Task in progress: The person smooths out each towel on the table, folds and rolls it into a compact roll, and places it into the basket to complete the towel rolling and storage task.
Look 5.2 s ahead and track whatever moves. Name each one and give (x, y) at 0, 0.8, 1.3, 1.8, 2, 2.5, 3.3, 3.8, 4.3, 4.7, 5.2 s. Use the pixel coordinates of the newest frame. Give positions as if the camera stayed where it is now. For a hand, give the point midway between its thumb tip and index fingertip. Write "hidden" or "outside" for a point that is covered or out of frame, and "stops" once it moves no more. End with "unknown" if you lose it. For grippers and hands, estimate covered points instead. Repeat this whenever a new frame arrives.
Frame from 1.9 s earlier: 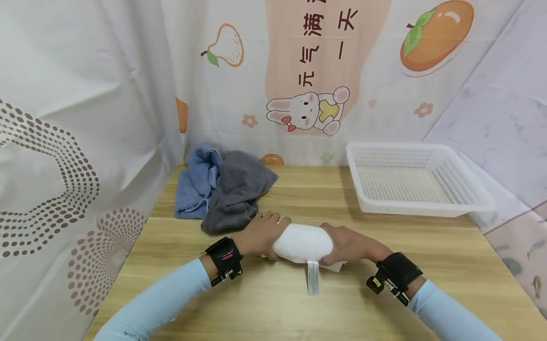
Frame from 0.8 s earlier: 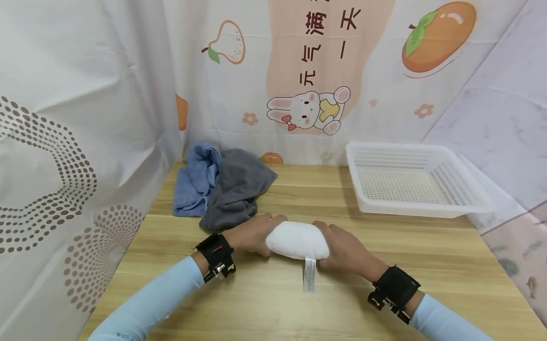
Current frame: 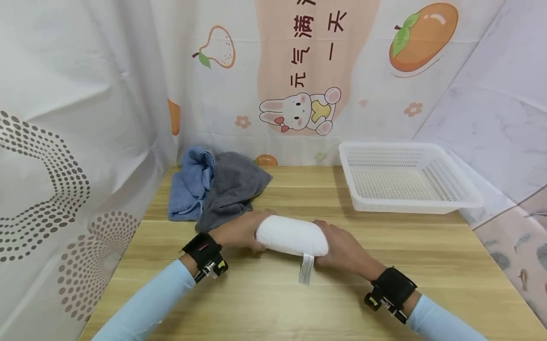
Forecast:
rolled white towel: (292, 236) (351, 181) (363, 174) (362, 168) (363, 168) (365, 167) (377, 155) (380, 155) (377, 157) (374, 161) (369, 165)
left hand: (277, 234) (343, 212) (367, 209) stops
right hand: (321, 244) (375, 201) (385, 195) (381, 188) (382, 186) (383, 188) (395, 174) (392, 176) (390, 177) (387, 182) (385, 186)

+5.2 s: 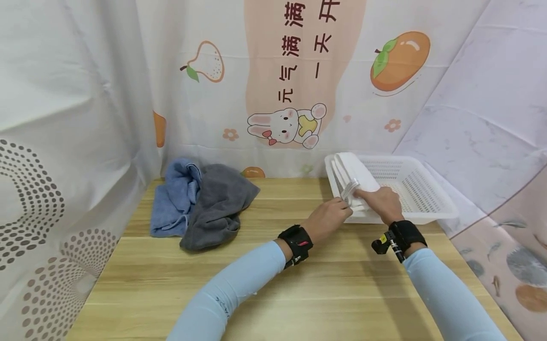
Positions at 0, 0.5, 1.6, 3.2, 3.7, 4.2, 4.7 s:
dark gray towel: (217, 206) (217, 206) (217, 206) hidden (247, 215) (264, 230) (260, 206)
right hand: (369, 197) (365, 198) (364, 198) (339, 202) (285, 230) (284, 220) (300, 213)

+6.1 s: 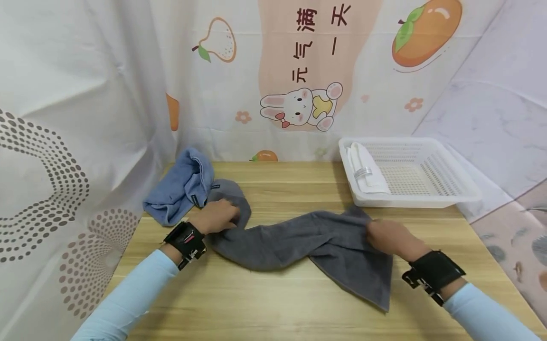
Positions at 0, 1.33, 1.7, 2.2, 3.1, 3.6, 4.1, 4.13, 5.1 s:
dark gray towel: (295, 242) (293, 232) (292, 224) (301, 186) (297, 255) (294, 259) (296, 266) (296, 266) (295, 257)
left hand: (240, 227) (235, 226) (216, 196) (138, 132) (192, 182) (178, 220) (188, 246) (190, 243) (188, 226)
right hand: (372, 235) (396, 198) (409, 192) (458, 167) (400, 197) (413, 229) (417, 296) (417, 296) (400, 255)

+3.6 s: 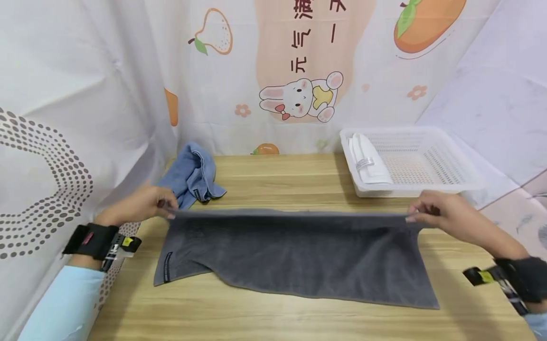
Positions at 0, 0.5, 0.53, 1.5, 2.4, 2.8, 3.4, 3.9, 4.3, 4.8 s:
dark gray towel: (297, 254) (300, 260) (300, 260) (298, 251) (322, 257) (322, 249) (340, 255) (335, 255) (326, 252) (306, 253)
left hand: (179, 217) (190, 243) (192, 240) (189, 223) (293, 217) (281, 231) (276, 246) (280, 245) (269, 247) (259, 247)
right hand: (418, 220) (423, 288) (423, 288) (406, 247) (298, 233) (316, 220) (387, 217) (390, 220) (377, 210) (352, 232)

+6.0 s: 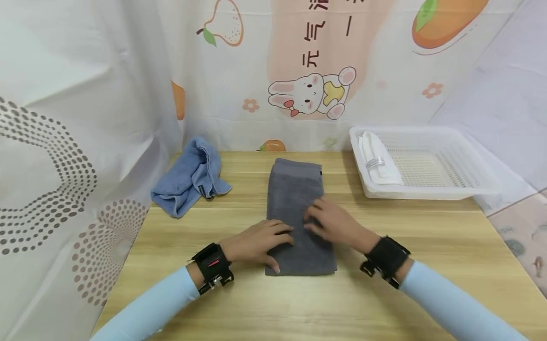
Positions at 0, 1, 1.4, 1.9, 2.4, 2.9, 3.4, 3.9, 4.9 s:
left hand: (292, 264) (282, 263) (282, 250) (281, 255) (281, 261) (283, 250) (282, 245) (284, 242) (280, 235)
right hand: (311, 227) (328, 264) (333, 255) (331, 256) (322, 260) (323, 252) (327, 245) (326, 243) (323, 237)

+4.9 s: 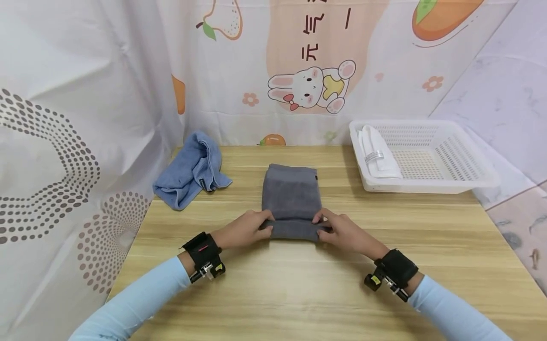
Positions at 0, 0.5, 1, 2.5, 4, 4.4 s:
left hand: (279, 227) (276, 224) (279, 229) (279, 221) (275, 221) (271, 218)
right hand: (322, 230) (323, 228) (320, 232) (320, 220) (317, 219) (310, 218)

